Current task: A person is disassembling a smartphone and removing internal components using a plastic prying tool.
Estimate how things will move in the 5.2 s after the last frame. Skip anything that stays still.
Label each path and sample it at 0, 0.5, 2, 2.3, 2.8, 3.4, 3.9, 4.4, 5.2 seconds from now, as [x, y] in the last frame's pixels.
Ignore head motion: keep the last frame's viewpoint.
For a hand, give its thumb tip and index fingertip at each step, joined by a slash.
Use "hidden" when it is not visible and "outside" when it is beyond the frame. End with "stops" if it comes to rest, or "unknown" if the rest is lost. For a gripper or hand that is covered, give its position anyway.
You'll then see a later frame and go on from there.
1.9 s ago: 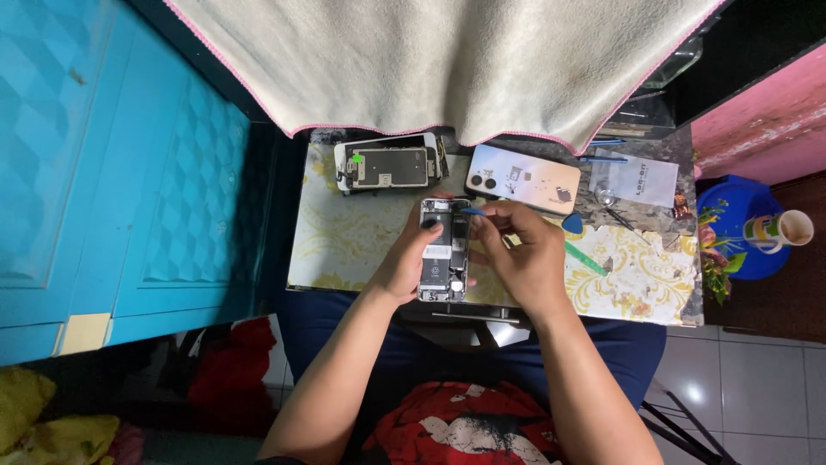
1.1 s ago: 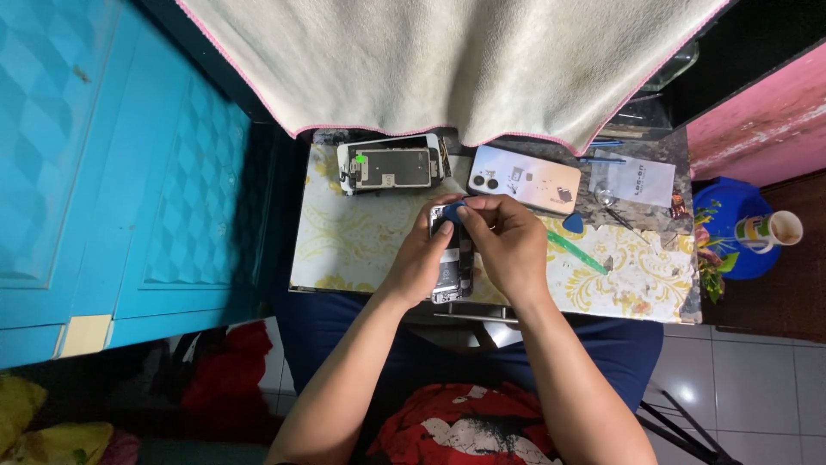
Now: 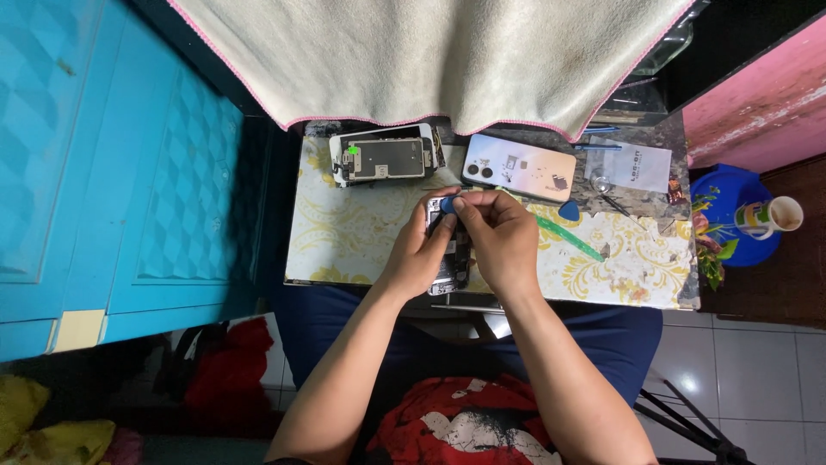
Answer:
left hand: [450, 213]/[455, 185] [454, 216]/[461, 189] [456, 220]/[461, 192] [457, 220]/[462, 193] [453, 215]/[461, 188] [450, 215]/[458, 188] [455, 220]/[461, 194] [462, 221]/[470, 196] [429, 225]/[435, 189]
right hand: [459, 201]/[461, 201] [459, 201]/[460, 203] [463, 205]/[463, 207] [462, 205]/[462, 207] [465, 209]/[469, 201] [454, 208]/[447, 212] [466, 195]/[453, 194] [463, 192]/[452, 185] [458, 217]/[465, 197]

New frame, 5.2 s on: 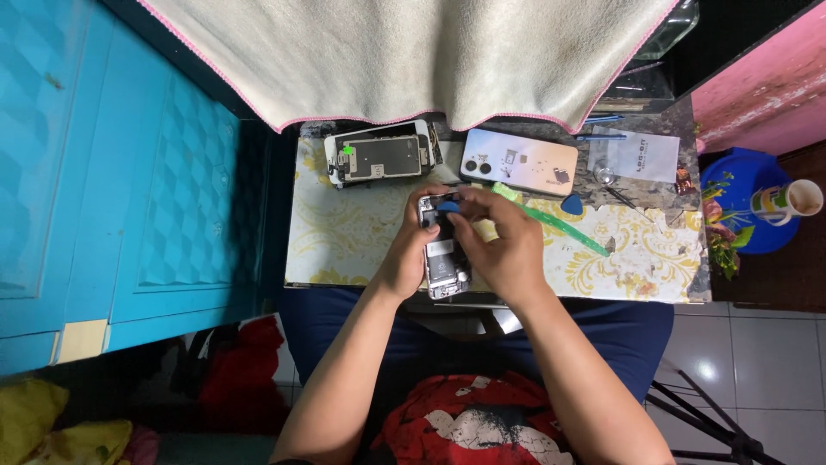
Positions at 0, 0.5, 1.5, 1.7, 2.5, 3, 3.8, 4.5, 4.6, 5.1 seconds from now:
opened smartphone body with exposed battery: [444, 247] [445, 248] [441, 239] [430, 227] [464, 249] [393, 192] [371, 215] [375, 205] [374, 206] [383, 208]
blue plastic prying pick: [448, 207] [441, 206] [457, 207] [480, 215] [491, 165] [474, 212] [465, 237] [454, 243] [460, 239] [462, 227]
left hand: [426, 223]/[432, 186] [445, 220]/[450, 187] [398, 212]/[432, 177] [394, 210]/[406, 177] [431, 242]/[442, 221] [379, 200]/[397, 161] [410, 235]/[380, 184] [414, 228]/[386, 173] [413, 229]/[383, 175] [424, 239]/[395, 177]
right hand: [455, 215]/[461, 195] [451, 210]/[452, 207] [466, 215]/[469, 211] [483, 222]/[486, 214] [486, 210]/[504, 169] [483, 217]/[480, 207] [473, 247]/[476, 236] [461, 253]/[467, 242] [467, 250]/[474, 238] [471, 238]/[474, 227]

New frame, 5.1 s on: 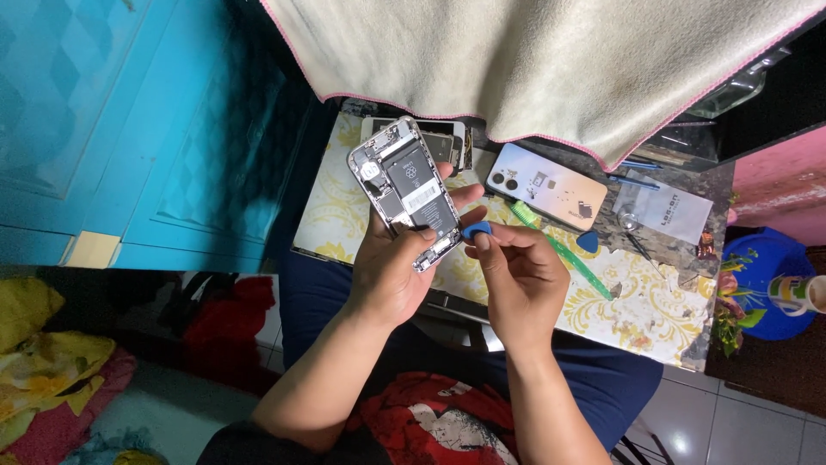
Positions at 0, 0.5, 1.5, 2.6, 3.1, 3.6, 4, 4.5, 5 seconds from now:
opened smartphone body with exposed battery: [407, 192] [407, 193] [423, 199] [433, 253] [409, 215] [391, 194] [387, 192] [389, 199] [415, 210]
blue plastic prying pick: [476, 230] [464, 231] [476, 236] [461, 238] [462, 238] [519, 226] [497, 255] [487, 239] [459, 256]
left hand: [438, 232]/[425, 166] [435, 239]/[431, 168] [451, 242]/[446, 183] [456, 248]/[445, 215] [444, 237]/[439, 188] [420, 219]/[388, 173] [406, 207]/[380, 169] [409, 220]/[385, 173] [395, 221]/[403, 176]
right hand: [483, 243]/[488, 234] [471, 241]/[476, 234] [482, 242]/[489, 244] [462, 243]/[475, 237] [467, 235]/[471, 229] [529, 226]/[532, 218] [505, 258]/[507, 246] [487, 257]/[495, 238] [468, 250]/[459, 248]

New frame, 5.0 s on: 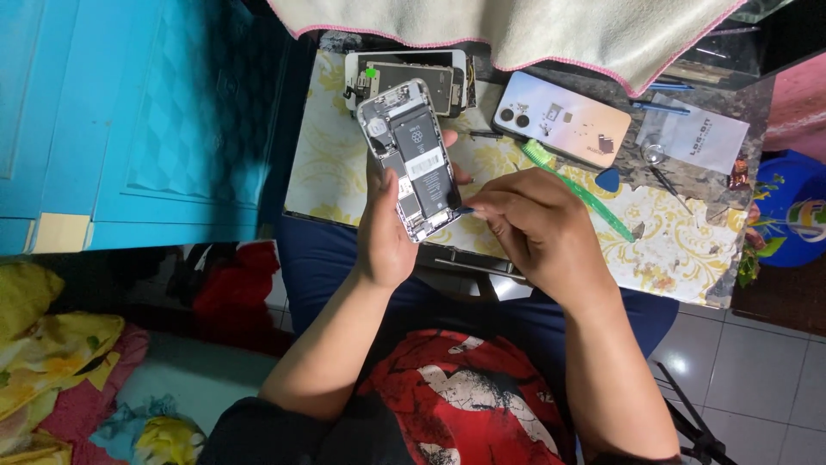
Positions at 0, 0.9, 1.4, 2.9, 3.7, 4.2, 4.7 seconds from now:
opened smartphone body with exposed battery: [412, 160] [425, 164] [428, 170] [423, 165] [423, 163] [424, 161] [411, 153]
blue plastic prying pick: [466, 209] [462, 223] [460, 231] [464, 211] [469, 206] [466, 206] [489, 204]
left hand: [391, 174]/[395, 121] [392, 163]/[426, 126] [394, 168]/[427, 131] [361, 172]/[422, 129] [387, 169]/[413, 123] [390, 164]/[419, 128] [438, 188]/[404, 137]
right hand: [476, 201]/[465, 201] [473, 217]/[469, 215] [472, 229]/[473, 227] [469, 216]/[479, 205] [472, 210]/[482, 203] [471, 208]/[478, 201] [499, 206]/[505, 198]

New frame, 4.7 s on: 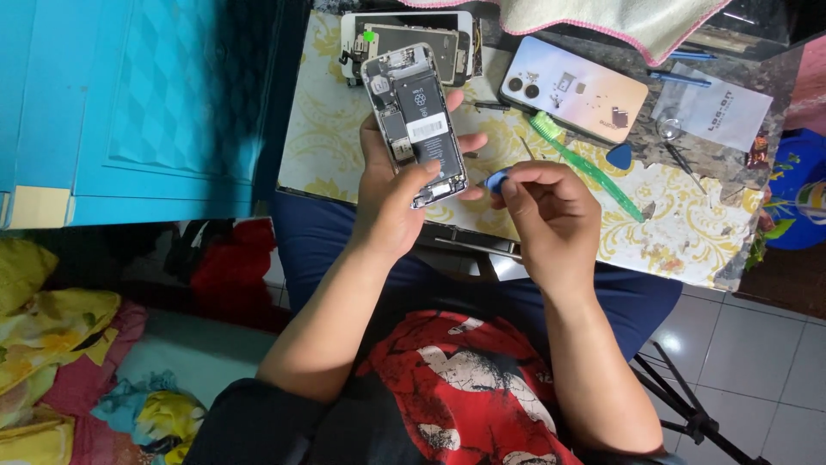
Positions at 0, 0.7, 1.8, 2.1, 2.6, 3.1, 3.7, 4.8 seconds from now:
opened smartphone body with exposed battery: [414, 125] [443, 118] [424, 114] [418, 111] [406, 115] [421, 117] [425, 122] [429, 126]
blue plastic prying pick: [496, 182] [484, 175] [531, 174] [516, 184] hidden hidden hidden [521, 187]
left hand: [443, 164]/[407, 107] [467, 187]/[429, 94] [459, 177]/[408, 88] [453, 168]/[400, 89] [441, 166]/[390, 96] [447, 173]/[401, 93] [392, 147]/[407, 95] [379, 150]/[414, 95]
right hand: [507, 184]/[513, 175] [494, 180]/[498, 173] [544, 176]/[549, 170] [529, 178]/[527, 171] [480, 185]/[488, 183] [486, 191]/[500, 183] [496, 189]/[495, 185] [506, 183]/[516, 175]

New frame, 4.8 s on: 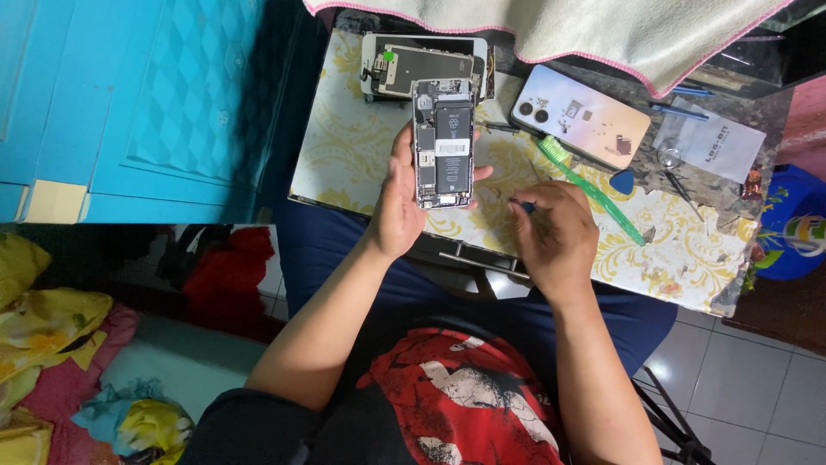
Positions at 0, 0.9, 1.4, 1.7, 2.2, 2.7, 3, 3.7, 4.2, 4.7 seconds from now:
opened smartphone body with exposed battery: [443, 143] [446, 138] [453, 146] [458, 151] [455, 152] [454, 151] [452, 149] [448, 142] [448, 139] [451, 135]
left hand: [394, 164]/[429, 113] [445, 198]/[425, 105] [445, 207]/[435, 113] [446, 208]/[444, 118] [419, 174]/[442, 120] [376, 162]/[439, 116] [374, 161]/[435, 115] [372, 161]/[429, 110] [390, 156]/[427, 106] [382, 153]/[431, 106]
right hand: [513, 202]/[523, 194] [517, 200]/[526, 195] [512, 201]/[514, 200] [518, 199]/[517, 200] [518, 199]/[524, 203] [520, 198]/[524, 204] [521, 200]/[527, 196] [519, 201]/[531, 178] [512, 203]/[521, 196] [511, 200]/[516, 195]

